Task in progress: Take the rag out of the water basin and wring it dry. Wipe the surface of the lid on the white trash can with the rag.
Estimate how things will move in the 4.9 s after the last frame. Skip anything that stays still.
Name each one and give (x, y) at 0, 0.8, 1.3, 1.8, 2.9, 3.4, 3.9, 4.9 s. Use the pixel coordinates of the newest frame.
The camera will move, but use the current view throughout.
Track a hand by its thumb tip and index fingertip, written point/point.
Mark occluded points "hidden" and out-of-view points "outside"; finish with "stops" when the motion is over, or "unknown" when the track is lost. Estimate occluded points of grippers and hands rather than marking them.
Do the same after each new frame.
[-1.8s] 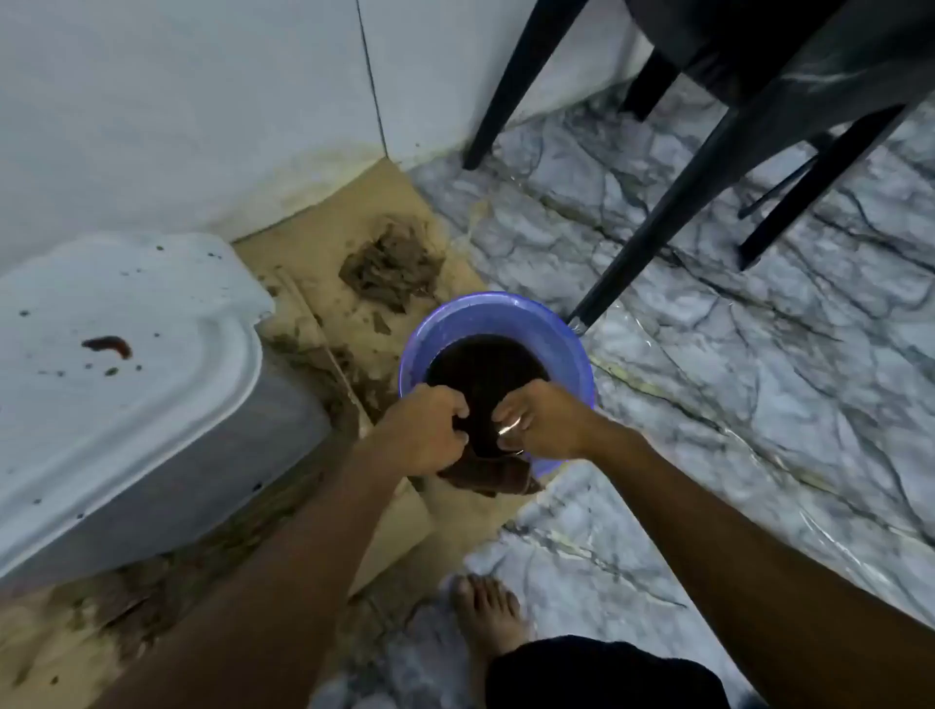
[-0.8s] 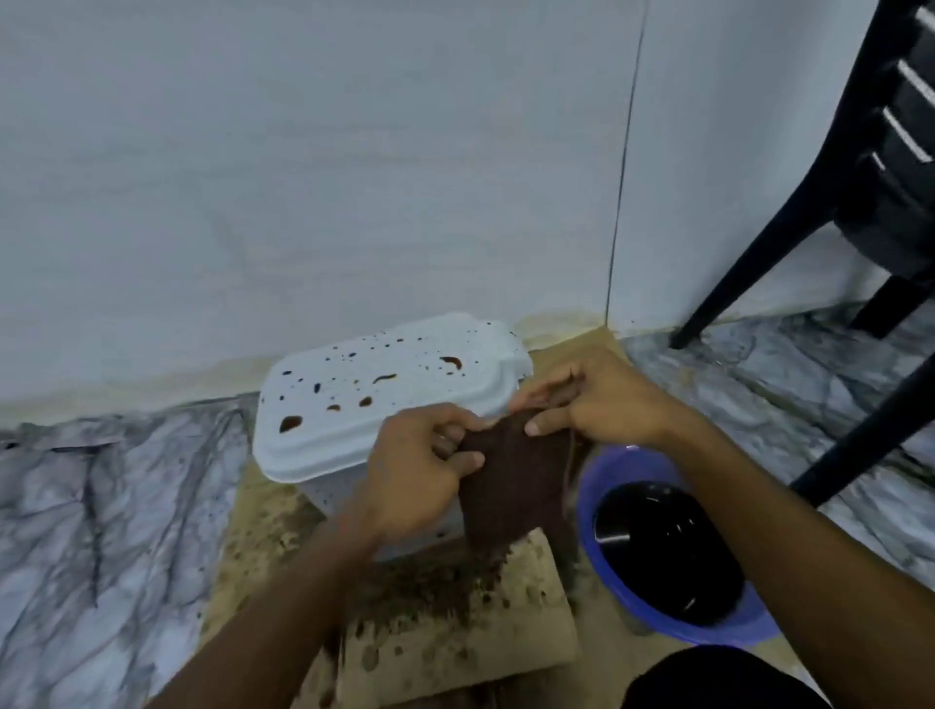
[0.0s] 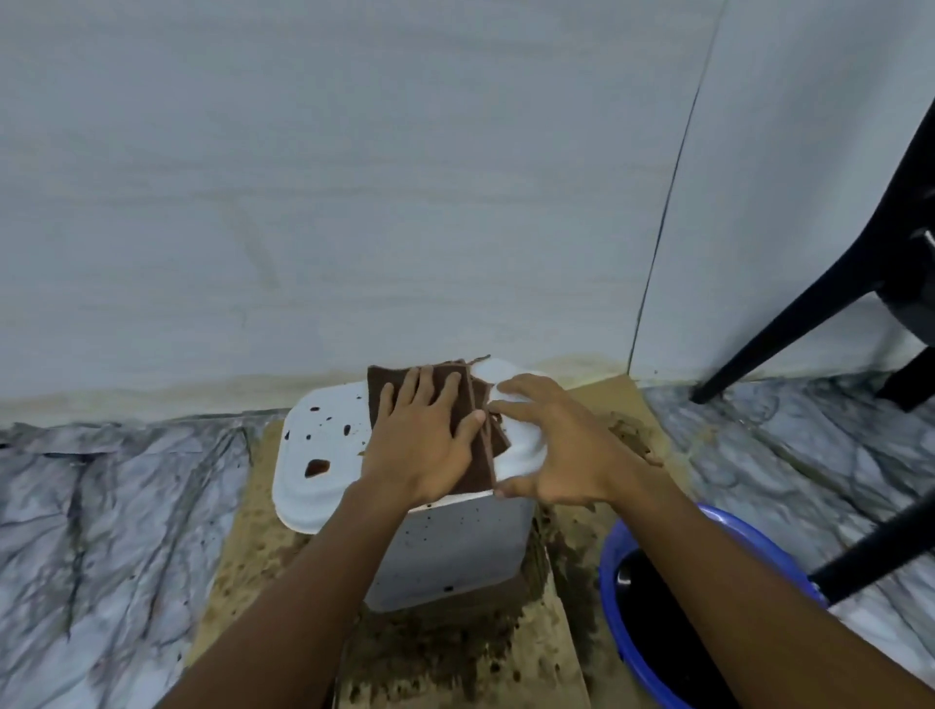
brown rag: (435, 427) (436, 433) (458, 413) (463, 411) (474, 407) (462, 411) (505, 414) (425, 413)
left hand: (475, 405)/(453, 365) (474, 434)/(457, 382) (503, 407)/(485, 363) (504, 399)/(486, 357) (499, 400)/(482, 356) (478, 409)/(463, 363) (524, 424)/(528, 376) (455, 408)/(439, 364)
right hand: (493, 489)/(487, 399) (495, 490)/(497, 416) (499, 480)/(506, 411) (498, 482)/(501, 382) (520, 468)/(524, 380) (528, 471)/(533, 381) (534, 475)/(539, 376) (499, 481)/(498, 400)

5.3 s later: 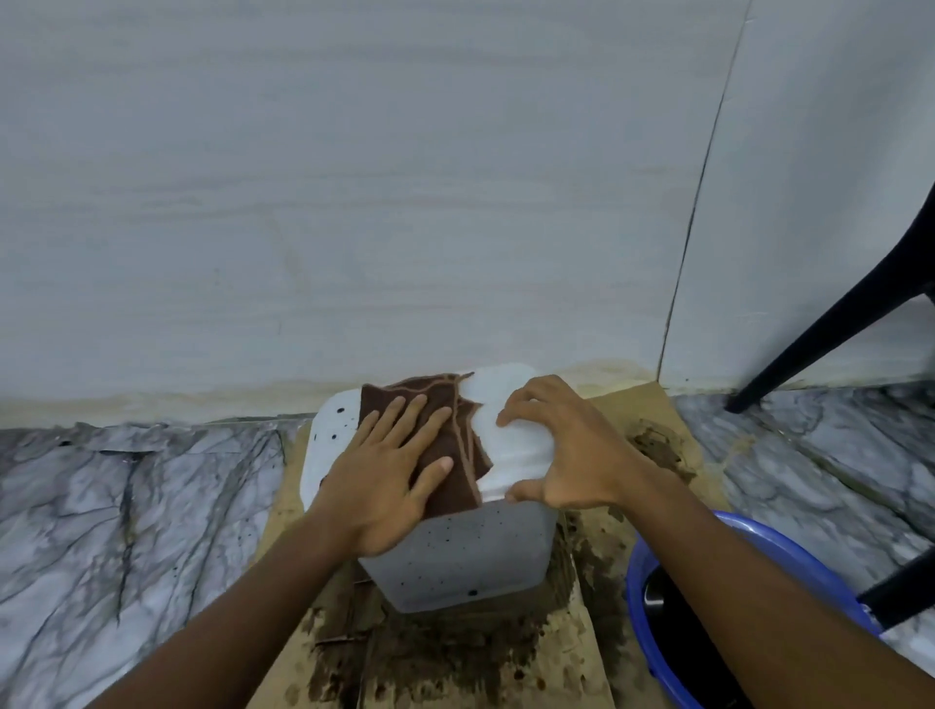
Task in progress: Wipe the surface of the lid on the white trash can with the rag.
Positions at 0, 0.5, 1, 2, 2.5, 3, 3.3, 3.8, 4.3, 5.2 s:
brown rag: (424, 441) (401, 443) (389, 441) (377, 435) (384, 450) (363, 459) (441, 444) (434, 444) (423, 445) (371, 453)
left hand: (444, 452)/(444, 400) (429, 454)/(425, 400) (425, 453)/(423, 399) (405, 420)/(393, 383) (420, 464)/(417, 406) (386, 479)/(386, 419) (476, 469)/(471, 406) (473, 478)/(461, 411) (469, 479)/(454, 412) (394, 474)/(388, 422)
right hand: (500, 490)/(499, 421) (485, 486)/(482, 418) (472, 494)/(471, 421) (478, 492)/(475, 417) (511, 484)/(502, 412) (507, 488)/(499, 417) (510, 488)/(501, 414) (509, 480)/(503, 408) (506, 477)/(501, 412) (504, 485)/(498, 416)

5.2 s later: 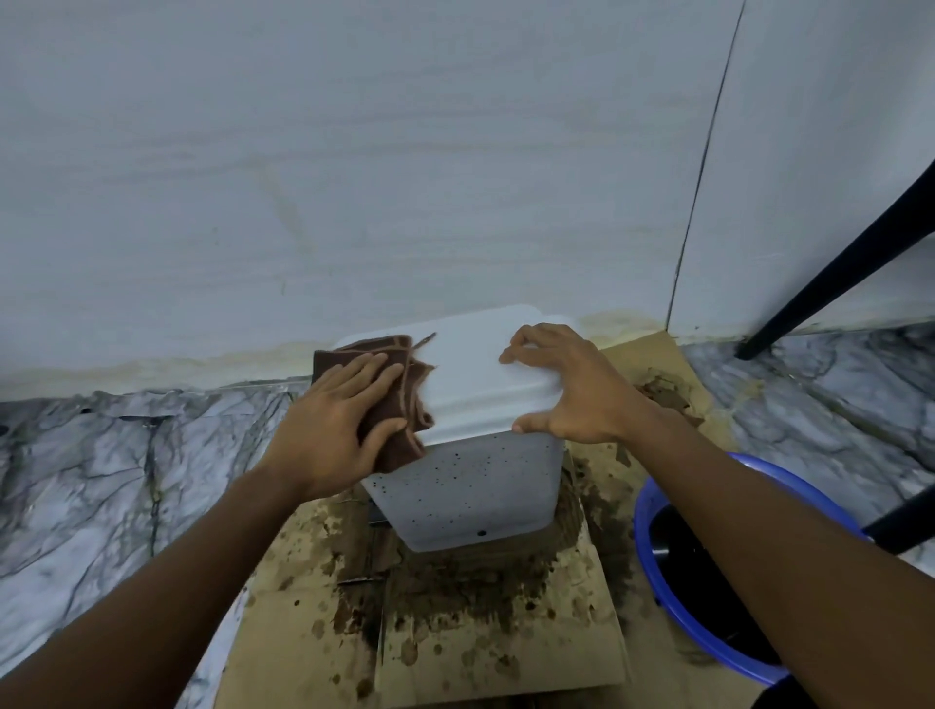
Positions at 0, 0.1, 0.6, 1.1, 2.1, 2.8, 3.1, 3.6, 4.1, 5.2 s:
brown rag: (377, 398) (389, 391) (362, 400) (363, 407) (359, 415) (362, 435) (345, 409) (353, 390) (344, 392) (361, 388)
left hand: (400, 416)/(392, 368) (427, 403)/(414, 354) (381, 414)/(374, 355) (386, 424)/(387, 367) (375, 398)/(334, 375) (423, 417)/(350, 399) (360, 374)/(328, 354) (344, 365)/(338, 340) (382, 370)/(362, 340) (382, 369)/(361, 337)
right hand: (509, 424)/(501, 358) (510, 422)/(504, 357) (481, 431)/(475, 361) (467, 435)/(455, 365) stops

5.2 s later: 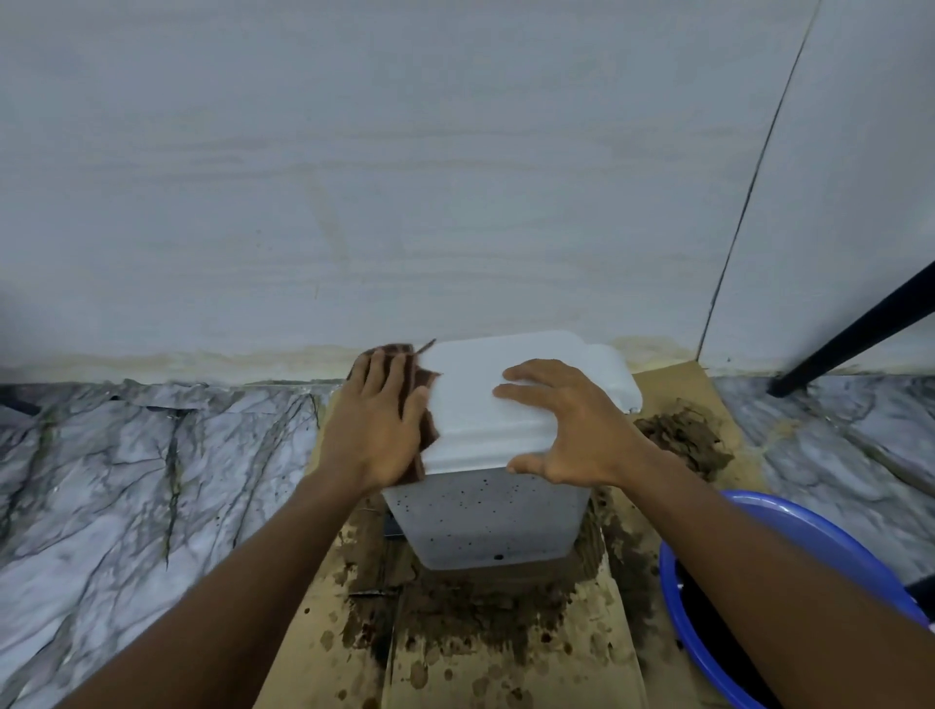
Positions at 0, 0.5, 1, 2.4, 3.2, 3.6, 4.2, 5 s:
brown rag: (394, 402) (471, 391) (389, 401) (436, 392) (417, 399) (424, 430) (433, 421) (477, 432)
white pedal trash can with lid: (497, 449) (494, 449) (489, 448) (497, 437) (492, 438) (495, 445) (492, 438) (533, 456)
left hand: (419, 384)/(397, 350) (521, 378)/(517, 338) (413, 369)/(398, 339) (456, 358)/(434, 353) (446, 351)/(429, 377) (437, 375)/(416, 374) (428, 367)/(418, 378) (502, 416)/(484, 368)
right hand: (505, 463)/(496, 383) (518, 459)/(530, 366) (532, 461)/(515, 386) (559, 431)/(523, 355) (536, 433)/(507, 371) (528, 452)/(501, 381) (542, 410)/(509, 364) (556, 523)/(546, 395)

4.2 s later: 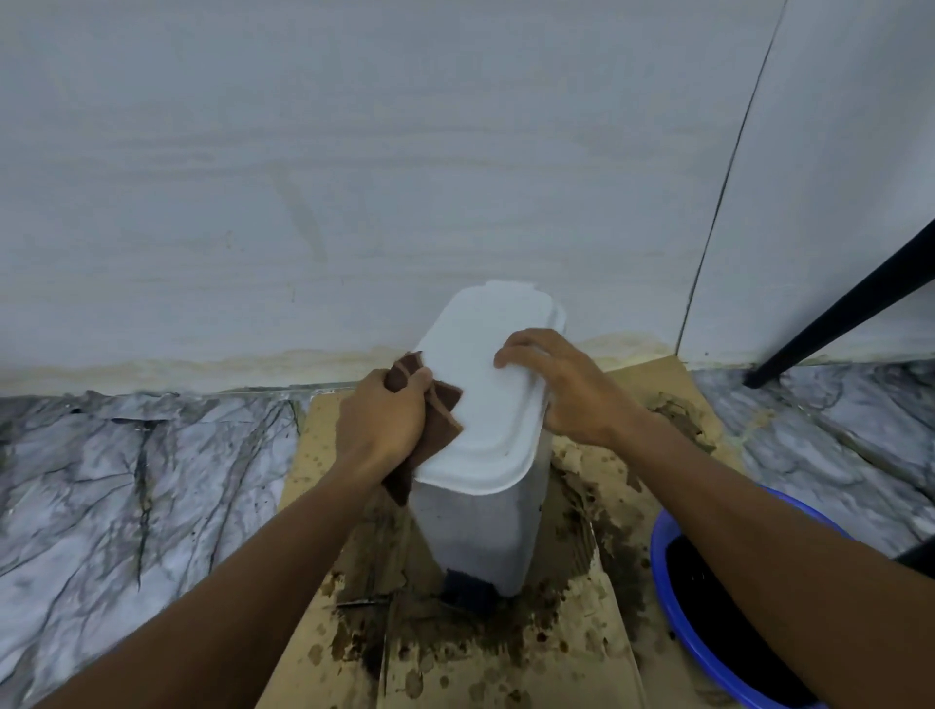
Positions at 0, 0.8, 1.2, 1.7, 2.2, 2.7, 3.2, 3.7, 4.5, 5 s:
brown rag: (424, 421) (471, 430) (503, 441) (532, 448) (542, 448) (544, 441) (539, 447) (534, 437) (506, 424) (492, 449)
white pedal trash can with lid: (485, 436) (529, 452) (528, 450) (525, 443) (525, 441) (524, 441) (524, 441) (524, 442) (532, 438) (523, 447)
left hand: (417, 365)/(407, 377) (497, 413)/(475, 365) (539, 469)/(534, 404) (594, 451)/(566, 387) (588, 452)/(561, 386) (591, 441)/(565, 379) (596, 440)/(562, 382) (597, 452)/(559, 389) (545, 411)/(521, 371) (516, 468)/(503, 399)
right hand: (534, 406)/(500, 360) (555, 520)/(540, 390) (567, 523)/(558, 373) (575, 513)/(561, 363) (579, 505)/(565, 360) (577, 502)/(563, 358) (576, 504)/(563, 360) (576, 511)/(562, 361) (549, 483)/(549, 354) (544, 514)/(537, 374)

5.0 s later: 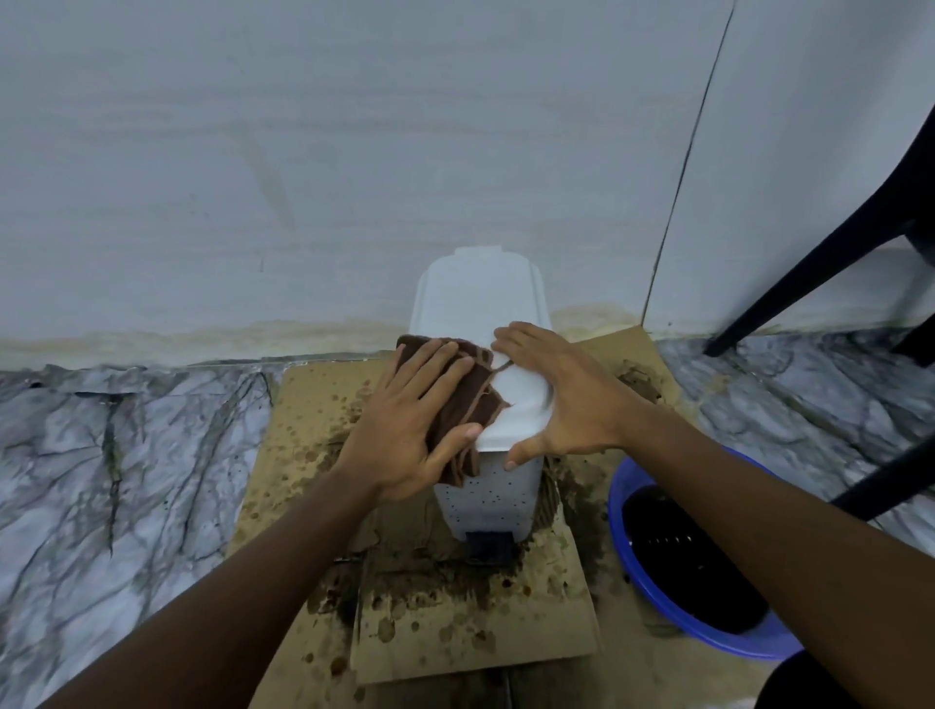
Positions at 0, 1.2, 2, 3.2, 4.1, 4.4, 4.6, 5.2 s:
brown rag: (453, 401) (439, 417) (451, 406) (450, 421) (456, 428) (460, 429) (469, 415) (455, 417)
left hand: (475, 416)/(464, 354) (455, 420)/(444, 360) (490, 419)/(492, 364) (465, 448)/(474, 354) (486, 453)/(468, 357) (471, 399)/(462, 345) (480, 368)/(462, 334) (465, 375)/(450, 329)
right hand: (500, 458)/(497, 332) (501, 455)/(498, 367) stops

